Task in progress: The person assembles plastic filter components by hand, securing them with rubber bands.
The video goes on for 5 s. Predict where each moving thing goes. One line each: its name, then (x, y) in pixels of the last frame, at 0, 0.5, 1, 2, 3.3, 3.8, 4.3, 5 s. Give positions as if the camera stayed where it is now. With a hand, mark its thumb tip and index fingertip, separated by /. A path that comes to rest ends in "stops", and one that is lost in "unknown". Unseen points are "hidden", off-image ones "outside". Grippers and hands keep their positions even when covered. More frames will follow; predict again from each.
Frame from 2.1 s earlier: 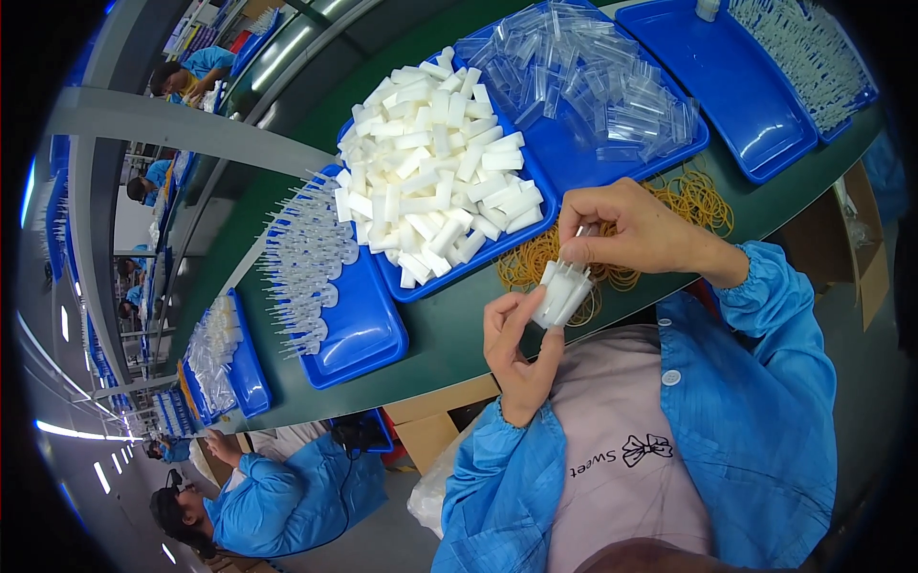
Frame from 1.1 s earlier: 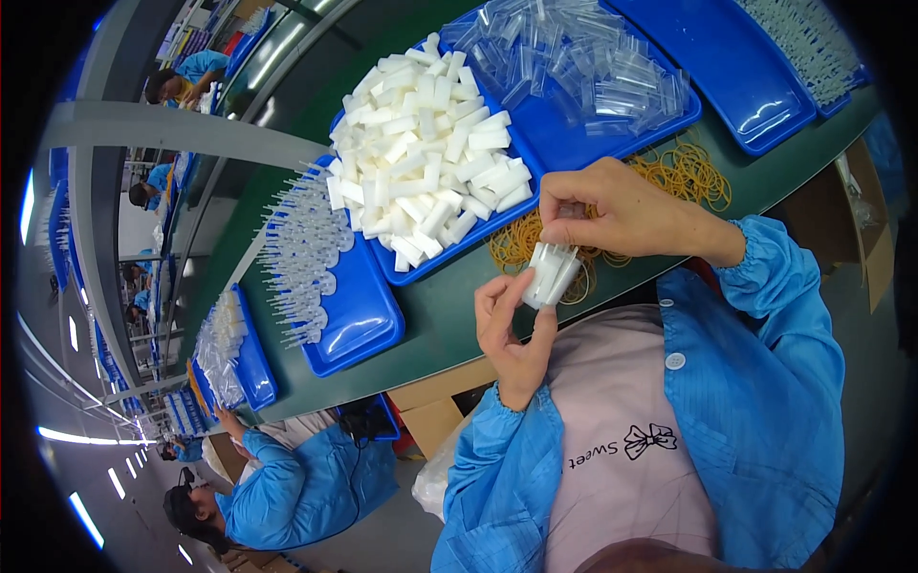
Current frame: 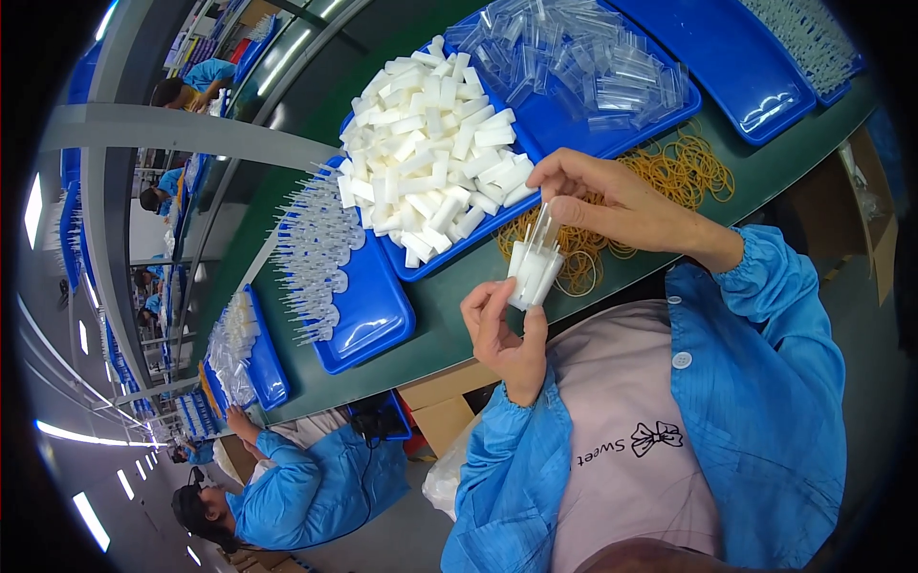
clear curved plastic cover: (541, 236) (546, 243) (540, 240) (515, 227) (538, 261) hidden hidden hidden
left hand: (529, 308)/(507, 280) (531, 313)/(514, 286) (539, 306)/(515, 280) (527, 288)/(535, 249) (518, 283)/(540, 254) (517, 281)/(539, 255) (509, 288)/(521, 256) (498, 284)/(524, 252)
right hand: (551, 209)/(539, 194) (552, 216)/(555, 215) (543, 219)/(552, 216) (554, 252)/(514, 188) (564, 295)/(496, 242) (564, 302)/(505, 253) (566, 239)/(525, 161) (570, 107)/(553, 77)

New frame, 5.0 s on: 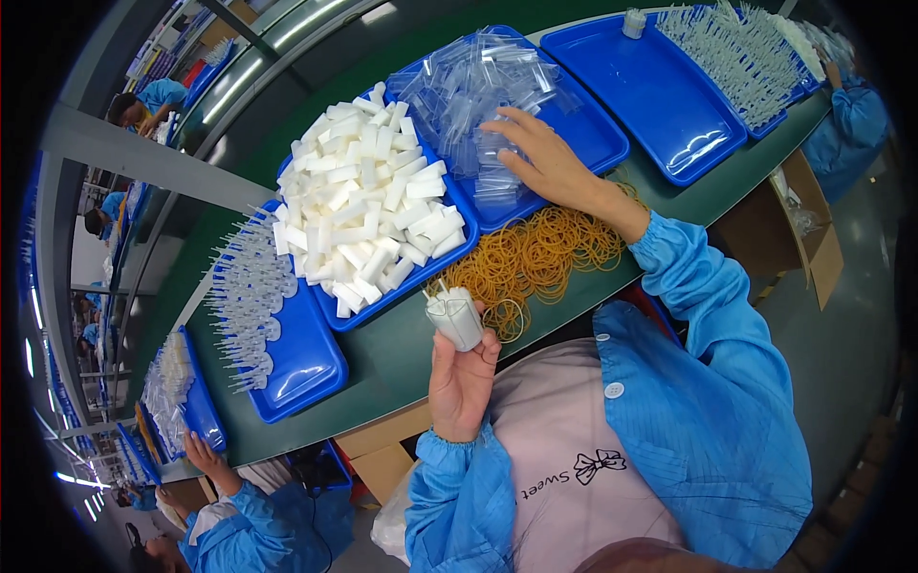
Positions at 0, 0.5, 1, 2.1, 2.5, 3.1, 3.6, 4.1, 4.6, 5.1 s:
white cylindrical filter assembly: (456, 318) (455, 323) (461, 313) (461, 341) (461, 332) (466, 326) (472, 335) (458, 319) (481, 335) (456, 321)
clear curved plastic cover: hidden (488, 149) (495, 281) (491, 315) (486, 313) (478, 321) (473, 321) (482, 300) (474, 319) (478, 312)
left hand: (429, 335)/(453, 302) (433, 343)/(439, 305) (453, 341)/(426, 302) (477, 365)/(448, 346) (471, 357)/(442, 335) (459, 343)/(443, 326) (466, 341)/(463, 328) (464, 337)/(451, 322) (463, 331)/(466, 323) (462, 344)/(454, 332)
right hand: (502, 159)/(487, 129) (497, 156)/(484, 142) (504, 282)/(490, 260) (501, 322)/(500, 285) (496, 317)/(498, 288) (487, 324)/(496, 299) (488, 318)/(495, 303) (487, 293)/(494, 274) (485, 324)/(485, 305) (486, 298)/(493, 284)

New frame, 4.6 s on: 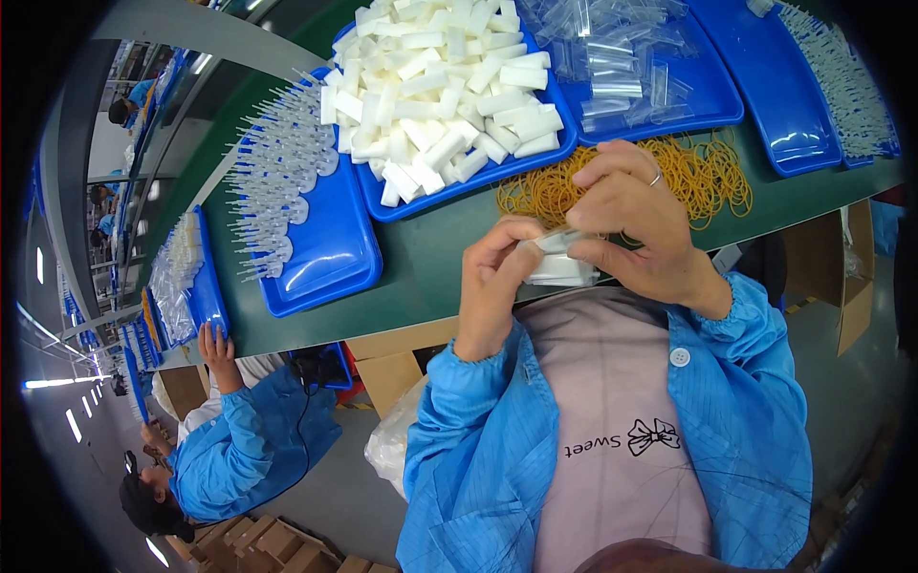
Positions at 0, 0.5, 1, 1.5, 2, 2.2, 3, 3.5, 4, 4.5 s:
white cylindrical filter assembly: (559, 261) (531, 236) (557, 230) (568, 243) (559, 237) (558, 239) (553, 267) (536, 251) (529, 248) (546, 255)
clear curved plastic cover: (564, 241) (564, 233) (580, 199) hidden hidden hidden hidden hidden hidden hidden
clear curved plastic cover: hidden hidden hidden hidden hidden hidden hidden hidden (649, 95) (610, 215)
left hand: (534, 249)/(539, 241) (529, 264)/(529, 250) (528, 248)/(525, 199) (561, 266)/(579, 221) (531, 241)/(569, 220) (534, 240)/(565, 217) (518, 233)/(551, 215) (560, 269)/(524, 211) (509, 258)/(508, 211) (557, 276)/(519, 214)
right hand: (573, 249)/(585, 228) (578, 219)/(588, 205) (588, 197)/(595, 176) (578, 289)/(537, 182) (573, 279)/(543, 184) (575, 274)/(548, 196) (567, 289)/(535, 240) (607, 216)/(586, 165) (647, 106)/(650, 88) (628, 202)/(623, 183)

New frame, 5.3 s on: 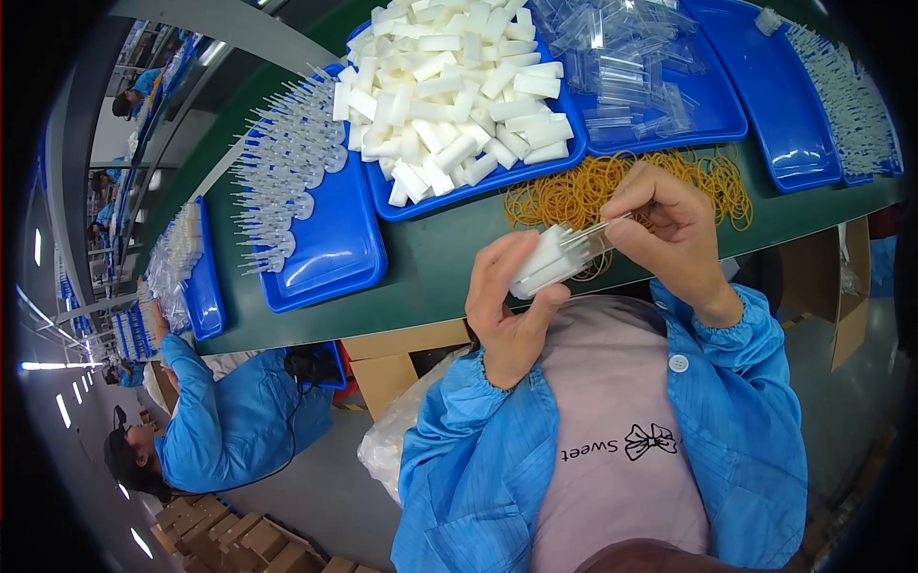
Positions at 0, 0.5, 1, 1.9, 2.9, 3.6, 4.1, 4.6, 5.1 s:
white cylindrical filter assembly: (546, 262) (543, 263) (538, 261) (561, 243) (569, 243) (562, 230) (557, 232) (584, 255) (578, 256)
clear curved plastic cover: hidden hidden hidden hidden hidden hidden (609, 98) (647, 187) (628, 199)
left hand: (572, 289)/(528, 238) (573, 286)/(540, 242) (563, 282)/(538, 245) (557, 282)/(511, 231) (564, 283)/(532, 242) (540, 261)/(520, 227) (540, 267)/(515, 234) (571, 300)/(535, 262) (569, 302)/(538, 253)
right hand: (608, 230)/(608, 214) (610, 229)/(609, 216) (598, 232)/(598, 218) (614, 213)/(611, 201) (593, 249)/(605, 229) (614, 126)/(608, 108) (611, 133)/(601, 92) (660, 196)/(646, 132) (640, 214)/(626, 153)

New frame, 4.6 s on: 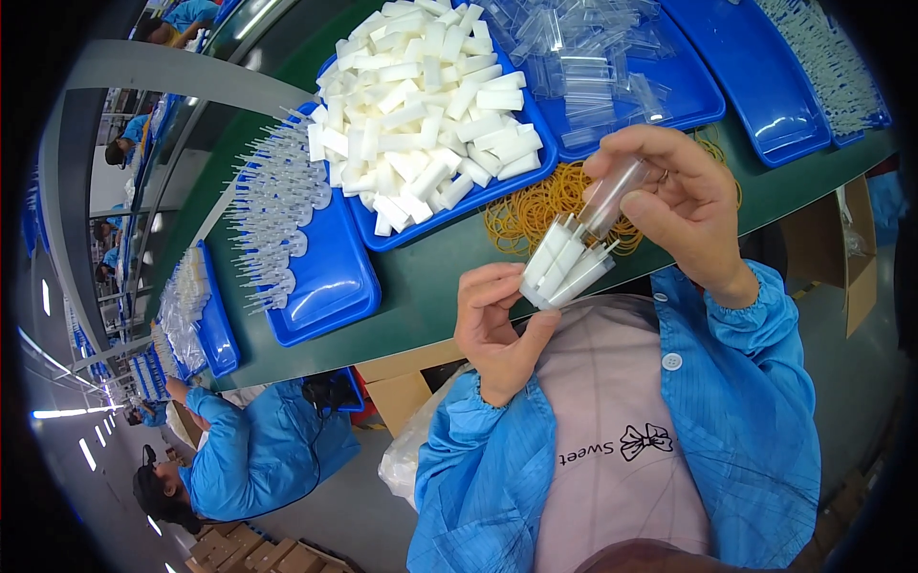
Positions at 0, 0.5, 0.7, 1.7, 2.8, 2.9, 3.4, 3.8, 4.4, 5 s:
white cylindrical filter assembly: (564, 266) (558, 269) (566, 270) (552, 265) (559, 256) (558, 257) (572, 276) (564, 281) (564, 302) (444, 302)
clear curved plastic cover: (611, 195) (595, 209) (594, 222) (600, 245) (599, 224) (595, 229) (594, 256) (562, 260) hidden hidden
left hand: (557, 312)/(515, 280) (555, 314)/(515, 272) (560, 314)/(538, 267) (549, 308)/(542, 264) (553, 298)/(540, 255) (552, 298)/(539, 254) (553, 285)/(540, 223) (551, 283)/(565, 236) (520, 285)/(580, 252) (426, 297)/(444, 234)
right hand: (626, 202)/(603, 138) (609, 223)/(589, 161) (613, 230)/(592, 171) (612, 260)/(590, 213) (619, 216)/(606, 195) (614, 224)/(603, 202) (610, 249)/(593, 223) (580, 336)/(553, 224) (569, 316)/(549, 263) (600, 282)/(596, 269)

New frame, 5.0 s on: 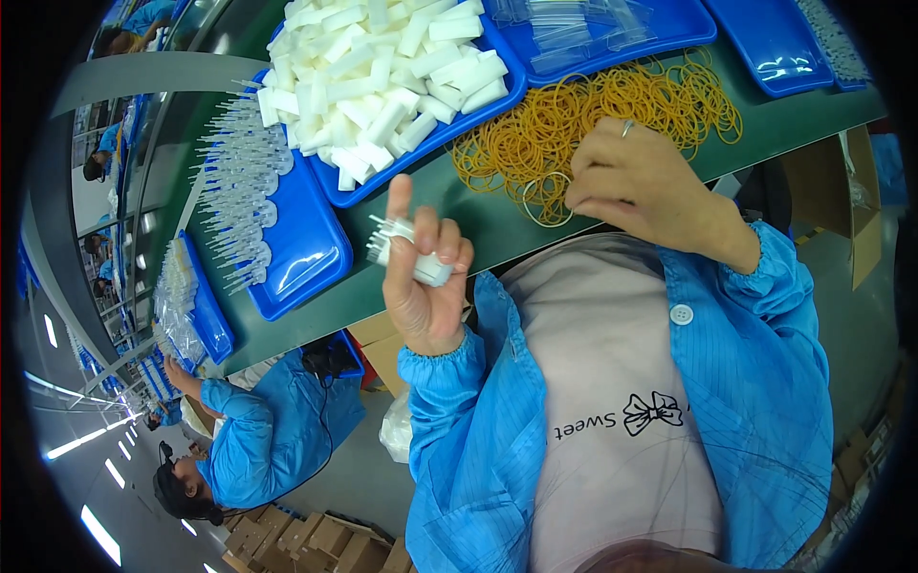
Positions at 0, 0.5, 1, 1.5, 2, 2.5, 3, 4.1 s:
white cylindrical filter assembly: (412, 252) (438, 244) (539, 219) (457, 219) (559, 224) (465, 235) (452, 218) (483, 260)
pale yellow rubber band: (548, 199) (548, 199) (548, 199) (561, 201) (569, 174) (537, 225) (508, 186) (561, 244)
left hand: (389, 248)/(407, 178) (485, 236)/(453, 185) (575, 226)/(557, 184) (493, 204)/(462, 172) (593, 235)/(579, 196) (521, 265)/(490, 208) (371, 224)/(451, 158) (425, 196)/(506, 148)
right hand: (587, 217)/(582, 203) (577, 198)/(583, 190) (568, 172)/(572, 162) (574, 236)/(581, 221) (569, 177)/(584, 177) (604, 258)/(606, 252) (600, 146)/(544, 90) (670, 272)/(630, 264)

